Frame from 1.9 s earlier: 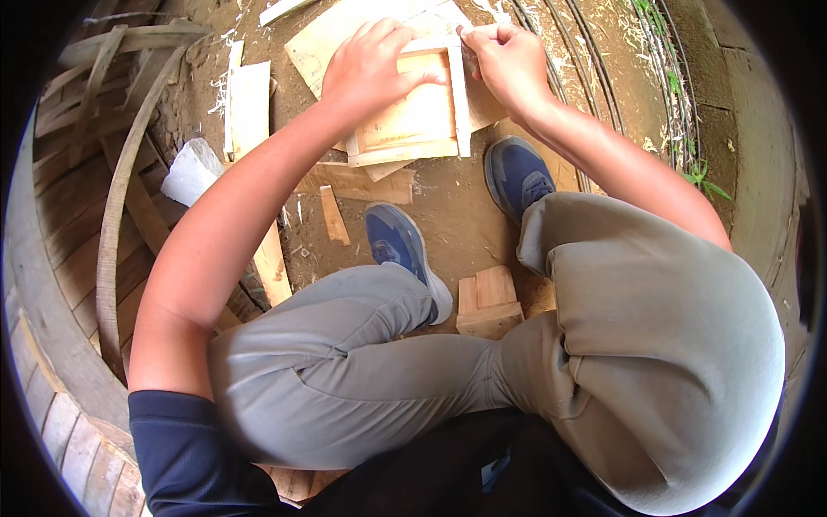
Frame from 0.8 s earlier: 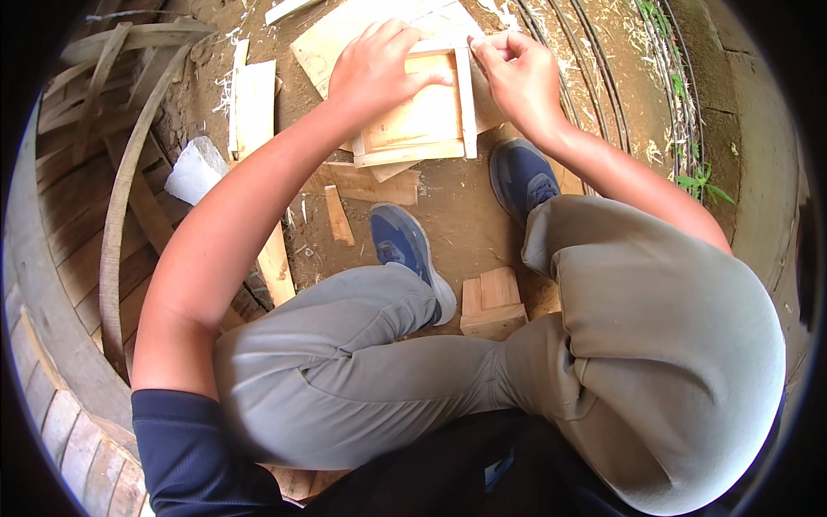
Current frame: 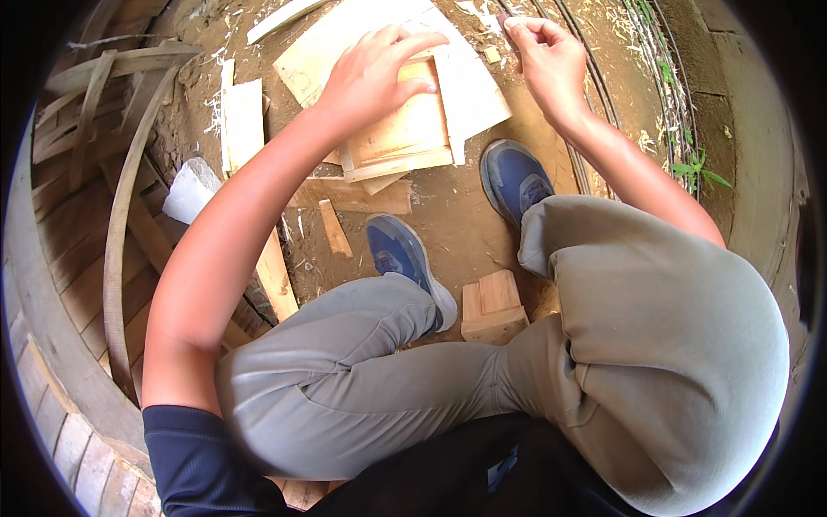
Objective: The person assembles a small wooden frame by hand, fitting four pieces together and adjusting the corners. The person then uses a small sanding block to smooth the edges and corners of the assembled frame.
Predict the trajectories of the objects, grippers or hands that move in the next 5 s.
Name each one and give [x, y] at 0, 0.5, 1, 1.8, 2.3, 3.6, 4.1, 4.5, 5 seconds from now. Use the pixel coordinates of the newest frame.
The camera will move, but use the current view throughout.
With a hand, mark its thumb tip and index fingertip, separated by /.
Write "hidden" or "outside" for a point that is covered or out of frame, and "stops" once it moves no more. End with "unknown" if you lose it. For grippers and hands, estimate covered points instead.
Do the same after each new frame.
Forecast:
square wooden box frame: [398, 110] [425, 109] [421, 116] stops
small reddish sanding block: [507, 28] [500, 29] [501, 41] [476, 43] [493, 44] [472, 43] [477, 43] [473, 45] [466, 45]
left hand: [433, 83]/[440, 40] [403, 65]/[400, 32] [371, 77]/[355, 62] [430, 98]/[418, 49] [433, 100]/[421, 49] [432, 101]/[420, 51] [431, 100]/[421, 50] [428, 101]/[418, 53] [426, 101]/[414, 52]
right hand: [507, 23]/[505, 26] [503, 25]/[496, 28] [507, 39]/[500, 43] [479, 47]/[482, 43] [494, 43]/[492, 42] [479, 41]/[475, 39] [482, 42]/[478, 39] [477, 46]/[470, 50] [472, 43]/[466, 49]

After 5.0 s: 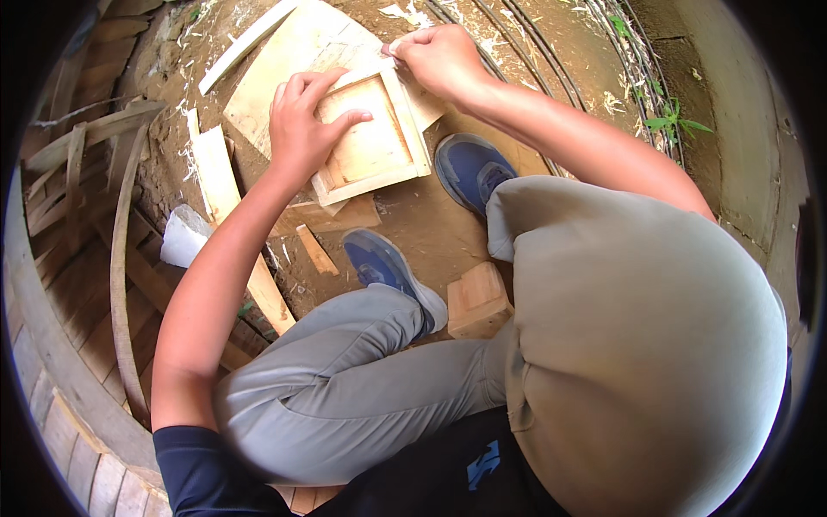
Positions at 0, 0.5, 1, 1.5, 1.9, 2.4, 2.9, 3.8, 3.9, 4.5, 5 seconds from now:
small reddish sanding block: [390, 52] [400, 52] [403, 61] [387, 55] [392, 60] [389, 57] [402, 64] [391, 8] outside [426, 40] [388, 71]
left hand: [364, 117]/[343, 73] [366, 115]/[344, 74] [367, 116]/[343, 76] [360, 117]/[339, 75] [361, 117]/[338, 76] [361, 116]/[338, 74] [363, 117]/[340, 75] [363, 117]/[338, 75] [358, 112]/[340, 74] [361, 82]/[377, 59] [328, 104]/[335, 85]
right hand: [394, 49]/[393, 56] [402, 54]/[399, 63] [398, 55]/[401, 71] [390, 53]/[390, 60] [392, 56]/[392, 65] [392, 55]/[392, 60] [401, 59]/[397, 66] [390, 12]/[383, 16] outside/[420, 6] [415, 29]/[413, 40] [376, 56]/[367, 69]

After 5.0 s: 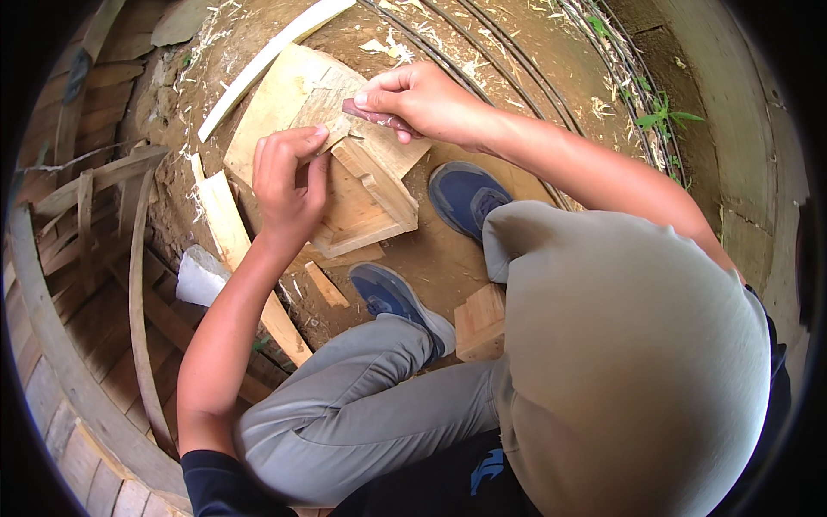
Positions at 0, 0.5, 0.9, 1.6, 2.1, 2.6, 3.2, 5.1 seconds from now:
square wooden box frame: [351, 189] [351, 184] [364, 182] [364, 176] stops
small reddish sanding block: [370, 114] [357, 102] [398, 92] [410, 109] [396, 100] [404, 99] [409, 104] [410, 104]
left hand: [317, 151]/[320, 135] [329, 136]/[327, 122] [370, 130]/[370, 114] [385, 166]/[369, 109] stops
right hand: [357, 101]/[351, 114] [353, 96]/[352, 96] [394, 88]/[393, 92] [405, 97]/[398, 107] [401, 94]/[395, 97] [401, 95]/[396, 97] [402, 96]/[403, 104] [409, 98]/[401, 99]

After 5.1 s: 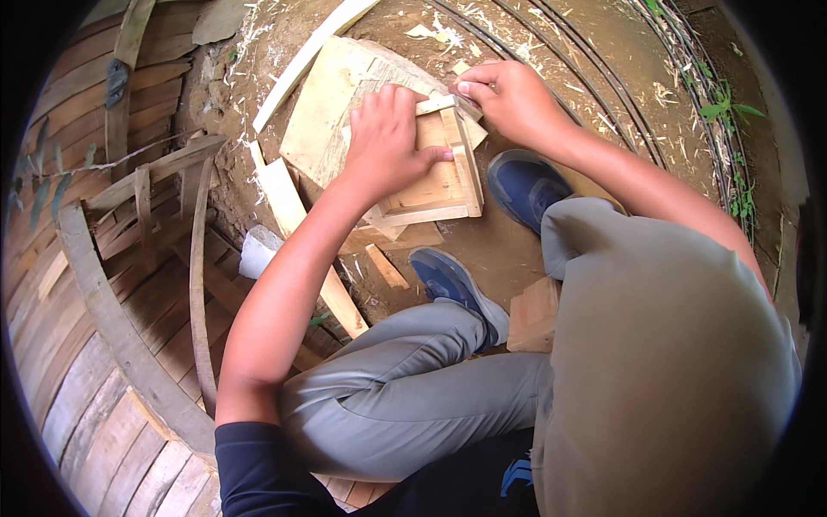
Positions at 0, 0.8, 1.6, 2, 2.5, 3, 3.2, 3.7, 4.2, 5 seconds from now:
square wooden box frame: [417, 163] [420, 170] [421, 142] [379, 145] [369, 143] [390, 130] [392, 127] [386, 133] [400, 139] [400, 140]
small reddish sanding block: [461, 92] [461, 70] [476, 69] [475, 49] [469, 52] [470, 48] [476, 43] [460, 38] [457, 39] [453, 43]
left hand: [440, 149]/[418, 99] [451, 159]/[436, 107] [391, 95]/[413, 63] [364, 94]/[338, 63] [351, 106]/[324, 76] [336, 96]/[341, 59] [327, 99]/[333, 60] [337, 107]/[322, 85] [353, 110]/[350, 86] [348, 107]/[339, 89]
right hand: [460, 85]/[452, 86] [461, 62]/[459, 72] [459, 55]/[461, 70] [453, 33]/[450, 47] [450, 36]/[448, 54] [450, 29]/[450, 50] [457, 22]/[451, 40] [454, 30]/[449, 40] [451, 31]/[447, 41] [448, 34]/[443, 43]

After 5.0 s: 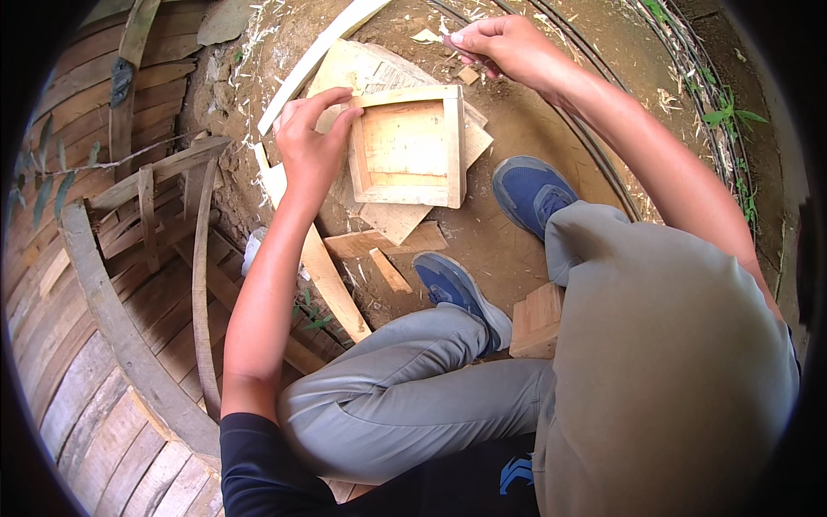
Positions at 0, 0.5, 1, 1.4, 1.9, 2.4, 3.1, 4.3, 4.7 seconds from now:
square wooden box frame: [407, 145] [412, 145] [438, 158] [441, 160] [441, 161] [446, 159] [445, 160] stops
small reddish sanding block: [461, 48] [459, 48] [423, 73] [411, 84] [405, 88] [420, 84] [409, 87] [434, 81] [432, 82]
left hand: [355, 111]/[346, 92] [368, 111]/[353, 96] [428, 132]/[392, 103] [432, 132]/[390, 111] stops
right hand: [456, 39]/[451, 48] [449, 40]/[448, 50] [420, 78]/[412, 73] [410, 85]/[404, 85] [409, 85]/[399, 88] [418, 83]/[408, 83] [411, 86]/[402, 88] [429, 113]/[430, 75] [433, 110]/[423, 82]

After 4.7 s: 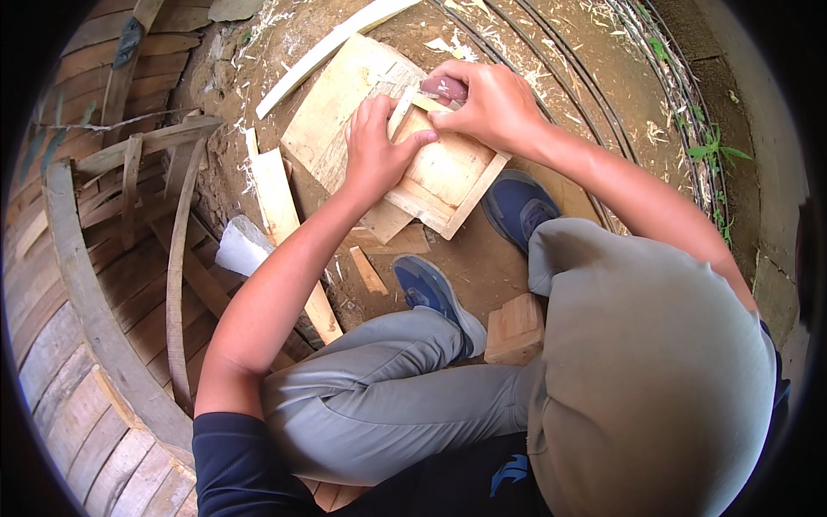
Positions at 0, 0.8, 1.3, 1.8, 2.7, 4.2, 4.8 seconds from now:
small reddish sanding block: [443, 88] [452, 90] [461, 83] [458, 89] [456, 89] [472, 111] [441, 98]
left hand: [434, 137]/[397, 110] [417, 126]/[400, 109] [411, 118]/[401, 99] [409, 120]/[403, 99] [409, 120]/[404, 93] [396, 161]/[385, 113] [380, 151]/[377, 105]
right hand: [440, 115]/[434, 87] [443, 114]/[440, 87] [444, 104]/[447, 79] [443, 107]/[443, 82] [442, 107]/[441, 84] [444, 137]/[436, 92] [418, 123]/[425, 94]

